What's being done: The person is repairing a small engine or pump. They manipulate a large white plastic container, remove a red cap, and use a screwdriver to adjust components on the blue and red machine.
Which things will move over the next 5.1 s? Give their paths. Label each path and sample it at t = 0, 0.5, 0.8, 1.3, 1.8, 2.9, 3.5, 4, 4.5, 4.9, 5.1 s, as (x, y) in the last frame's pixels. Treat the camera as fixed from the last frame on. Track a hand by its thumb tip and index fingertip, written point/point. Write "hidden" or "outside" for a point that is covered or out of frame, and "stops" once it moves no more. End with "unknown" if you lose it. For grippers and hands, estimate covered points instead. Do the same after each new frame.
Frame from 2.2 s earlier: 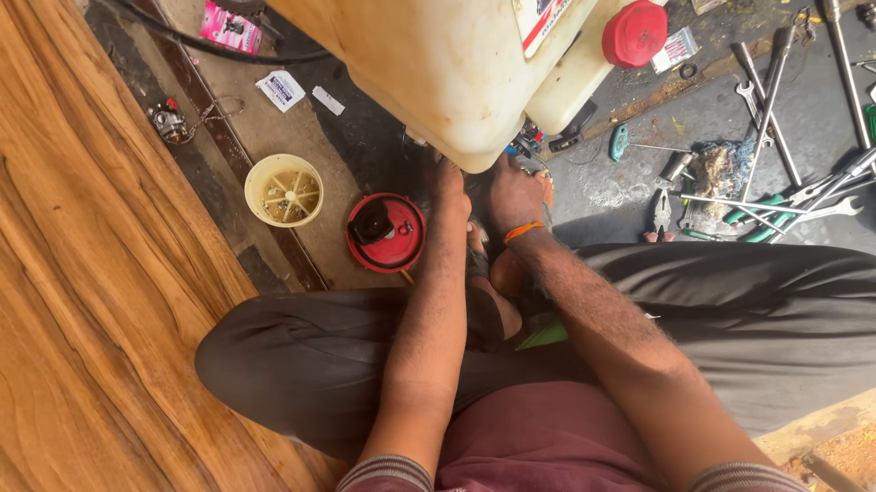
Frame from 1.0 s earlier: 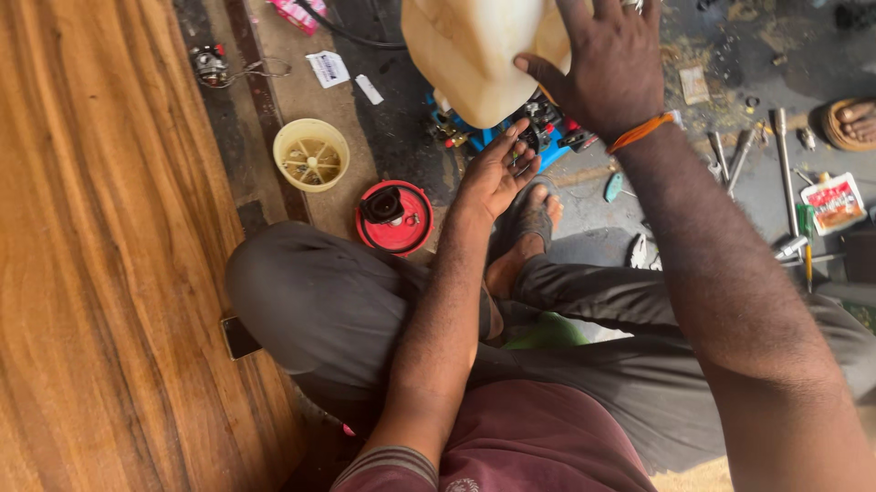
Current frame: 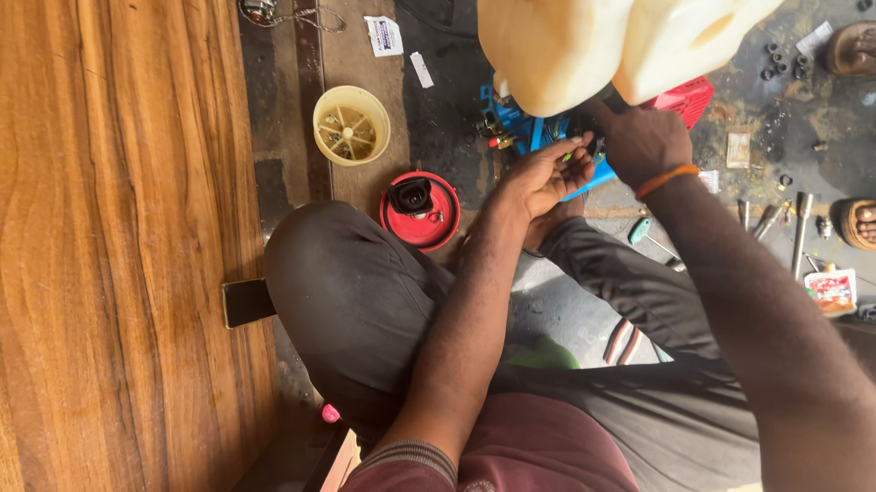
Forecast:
engine sprayer with white plastic tank: (595, 55) (594, 49) (593, 47) (585, 65) (579, 58) (573, 54) stops
left hand: (575, 140)/(587, 137) (570, 106)/(579, 104) (575, 81)/(563, 75) (553, 90)/(545, 92) (548, 87)/(549, 91) (560, 83)/(548, 84) (550, 85)/(548, 94) (570, 93)/(551, 101) (570, 99)/(546, 103) (558, 100)/(544, 105) (557, 92)/(543, 94)
right hand: (613, 130)/(596, 106) (605, 122)/(594, 101) (614, 137)/(588, 94) (693, 293)/(721, 249) (702, 325)/(733, 301) (698, 314)/(728, 293) (699, 314)/(728, 295) (695, 311)/(719, 296) stops

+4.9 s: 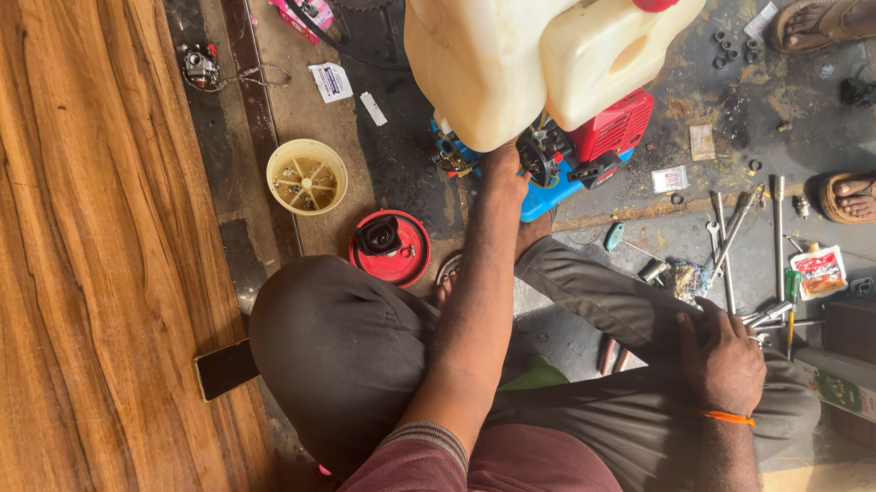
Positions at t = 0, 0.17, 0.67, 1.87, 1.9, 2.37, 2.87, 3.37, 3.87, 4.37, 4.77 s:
engine sprayer with white plastic tank: (520, 75) (521, 71) (528, 73) (529, 45) (530, 46) (547, 82) (547, 121) (550, 119) (556, 120) (561, 121) (563, 123)
left hand: (513, 117)/(503, 122) (511, 110)/(500, 112) (524, 111)/(518, 107) (563, 158)/(520, 113) (565, 157)/(520, 112) (563, 197)/(539, 163) (557, 216)/(538, 185) (544, 216)/(520, 197) (557, 211)/(524, 190) (559, 202)/(546, 203) (556, 204)/(540, 200)
right hand: (681, 317)/(701, 303) (682, 317)/(703, 302) (685, 317)/(705, 303) (603, 184)/(597, 161) (594, 174)/(588, 151) (574, 193)/(574, 182) (554, 202)/(565, 200) (552, 196)/(564, 198) (558, 196)/(576, 202) (569, 217)/(572, 208) (569, 209)/(564, 192)

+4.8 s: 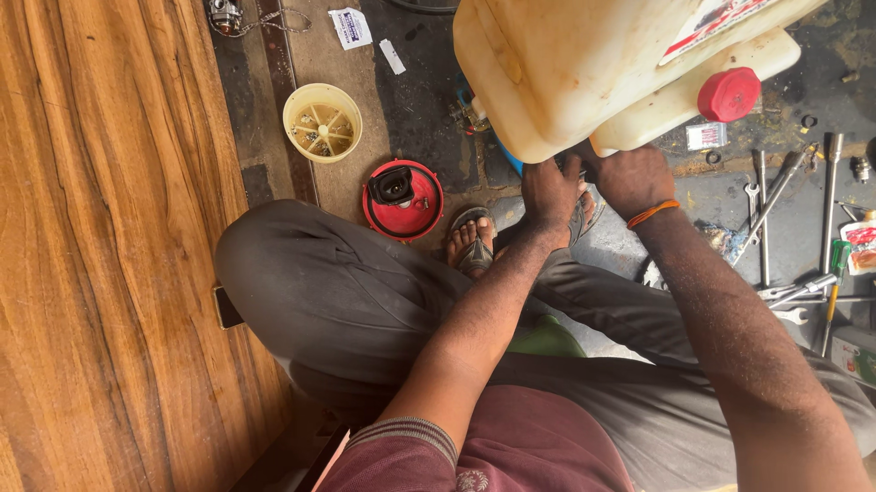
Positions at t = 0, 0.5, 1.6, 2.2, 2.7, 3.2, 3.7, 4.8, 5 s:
engine sprayer with white plastic tank: (589, 66) (595, 55) (596, 65) (600, 59) (599, 56) (597, 64) (578, 68) (540, 76) (539, 77)
left hand: (576, 155)/(560, 152) (579, 153)/(557, 152) (585, 156)/(568, 153) (591, 145)/(570, 142) (589, 150)/(582, 163) (589, 147)/(569, 137) (582, 143)/(563, 139) (531, 120)/(527, 121) (529, 122)/(525, 123)
right hand: (590, 161)/(585, 142) (590, 162)/(590, 142) (591, 176)/(583, 150) (584, 183)/(591, 157) (585, 175)/(591, 149) (586, 181)/(584, 142) (578, 174)/(593, 162) (566, 179)/(576, 161) (566, 180)/(577, 163)

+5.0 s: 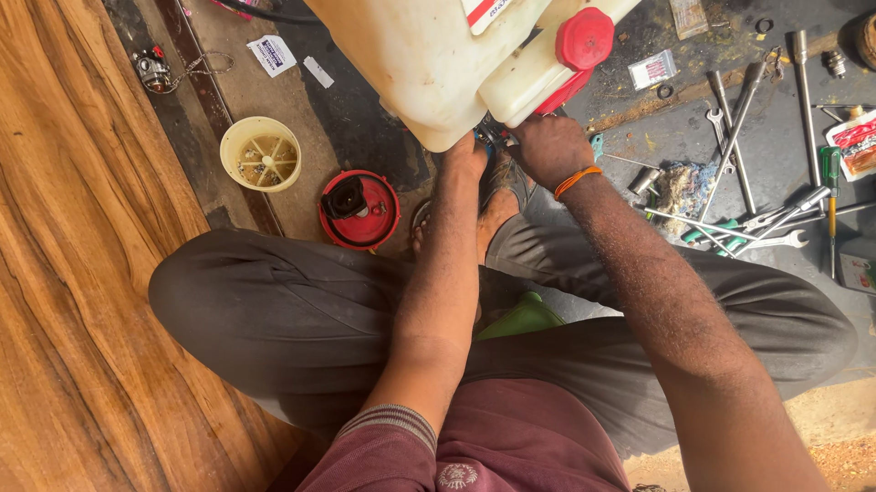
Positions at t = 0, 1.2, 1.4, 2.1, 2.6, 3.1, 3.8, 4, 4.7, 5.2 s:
engine sprayer with white plastic tank: (458, 55) (467, 47) (468, 45) (474, 30) (483, 30) (503, 40) (496, 38) (497, 36) (480, 40) (472, 32)
left hand: (464, 102)/(464, 103) (511, 147)/(493, 118) (510, 156)/(495, 123) (377, 98)/(398, 112) (391, 100)/(388, 94) (391, 100)/(402, 115) (379, 91)/(398, 107) (392, 98)/(402, 97) (387, 93)/(400, 99) (383, 88)/(396, 96)
right hand: (509, 152)/(517, 132) (517, 147)/(510, 119) (516, 152)/(511, 120) (698, 248)/(724, 210) (848, 323)/(843, 316) (868, 334)/(851, 325) (859, 340)/(856, 322) (855, 334)/(852, 319) (854, 335)/(847, 324) (854, 330)/(834, 327)

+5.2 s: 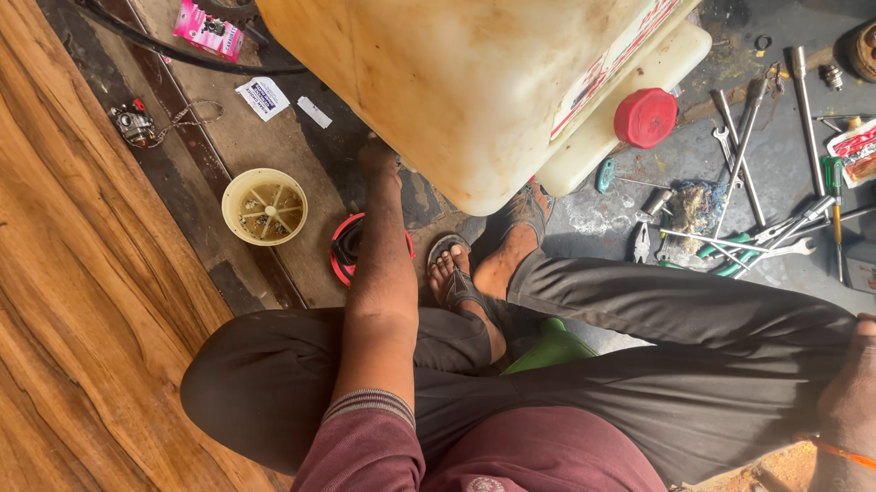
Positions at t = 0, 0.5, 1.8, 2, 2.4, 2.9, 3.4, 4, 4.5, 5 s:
engine sprayer with white plastic tank: (486, 82) (489, 82) (539, 99) (539, 99) (539, 99) (480, 79) (482, 21) outside (484, 79) (484, 79)
small silver open-end wrench: (728, 154) (728, 154) (728, 154) (728, 154) (721, 146) (702, 166) (703, 137) (689, 140) (537, 230) (551, 236)
black rubber hose: (192, 59) (192, 59) (231, 65) (172, 62) stops
left hand: (377, 121)/(389, 126) (380, 123)/(389, 127) (237, 44)/(271, 51) (146, 55)/(173, 64) (253, 310)/(210, 299) (465, 160)/(460, 158) (472, 138)/(469, 121) (485, 130)/(478, 117) (508, 194)/(518, 198) (435, 181)/(450, 179)
right hand: (867, 339)/(845, 333) (861, 340)/(851, 322) (683, 187)/(680, 174) (731, 150)/(730, 144) (723, 142)/(726, 141) (690, 157)/(712, 149) (675, 128)/(686, 122) (681, 137)/(671, 137) (555, 231)/(554, 219) (548, 224)/(550, 214)

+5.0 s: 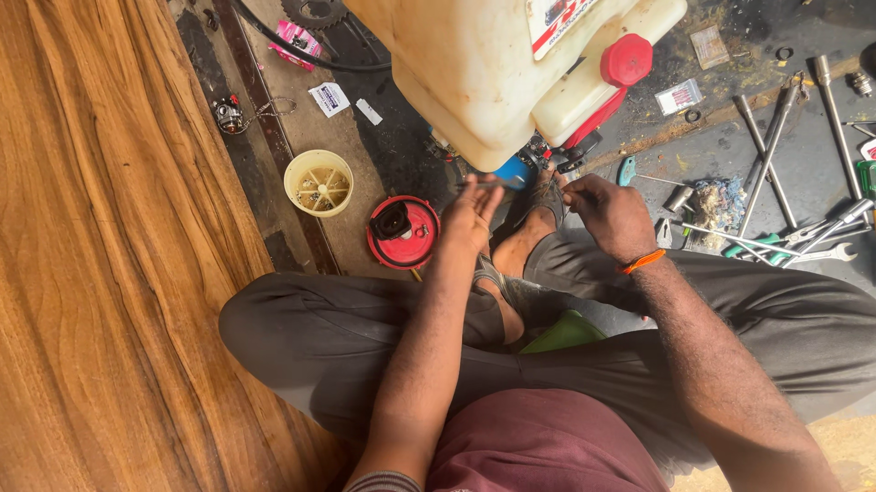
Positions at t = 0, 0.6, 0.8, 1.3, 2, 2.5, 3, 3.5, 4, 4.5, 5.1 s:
engine sprayer with white plastic tank: (506, 68) (503, 71) (507, 70) (504, 74) (502, 80) (500, 81) (502, 82) (495, 88) (501, 76) (509, 72) (502, 69)
small silver open-end wrench: (563, 200) (541, 194) hidden hidden hidden hidden hidden hidden hidden (538, 209) (672, 149)
left hand: (469, 170)/(483, 171) (472, 145)/(477, 140) (470, 144)/(472, 140) (465, 144)/(470, 138) (481, 148)/(486, 151) (491, 156)/(502, 152) (487, 150)/(501, 143) (479, 132)/(492, 124) (480, 126)/(492, 117) (522, 188)/(525, 195) (507, 135)/(501, 128)
right hand: (565, 201)/(568, 193) (536, 197)/(539, 184) (527, 183)/(526, 158) (516, 190)/(521, 186) (506, 193)/(518, 194) (511, 200)/(515, 205) (517, 206)/(523, 205) (514, 209)/(519, 208) (515, 203)/(519, 203) (542, 217)/(547, 207) (648, 190)/(672, 180)

